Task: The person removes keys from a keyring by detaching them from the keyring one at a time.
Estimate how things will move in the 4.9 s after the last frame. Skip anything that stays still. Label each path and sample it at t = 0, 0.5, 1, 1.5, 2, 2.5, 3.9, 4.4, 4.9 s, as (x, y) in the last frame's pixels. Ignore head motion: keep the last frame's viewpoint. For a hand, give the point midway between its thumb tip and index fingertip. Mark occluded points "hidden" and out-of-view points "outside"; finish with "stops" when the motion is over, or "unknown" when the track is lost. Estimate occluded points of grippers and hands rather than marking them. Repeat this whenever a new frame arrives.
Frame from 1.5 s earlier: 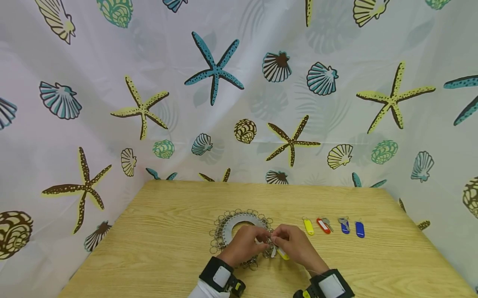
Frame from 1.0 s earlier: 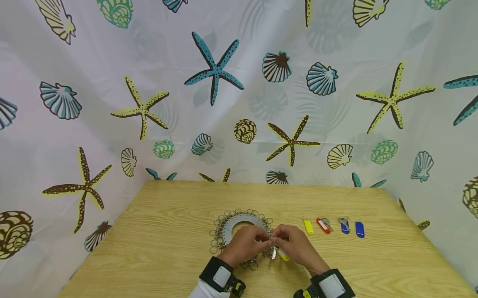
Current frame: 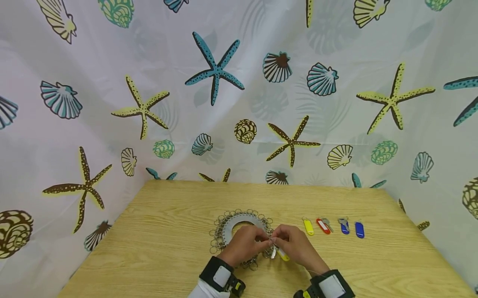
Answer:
silver key with yellow tag: (279, 252) (278, 253) (276, 253) (276, 253) (277, 252) (278, 252) (298, 234) stops
left hand: (272, 238) (271, 237) (270, 239) (270, 239) (270, 239) (271, 238) (274, 246) (245, 240) (238, 241)

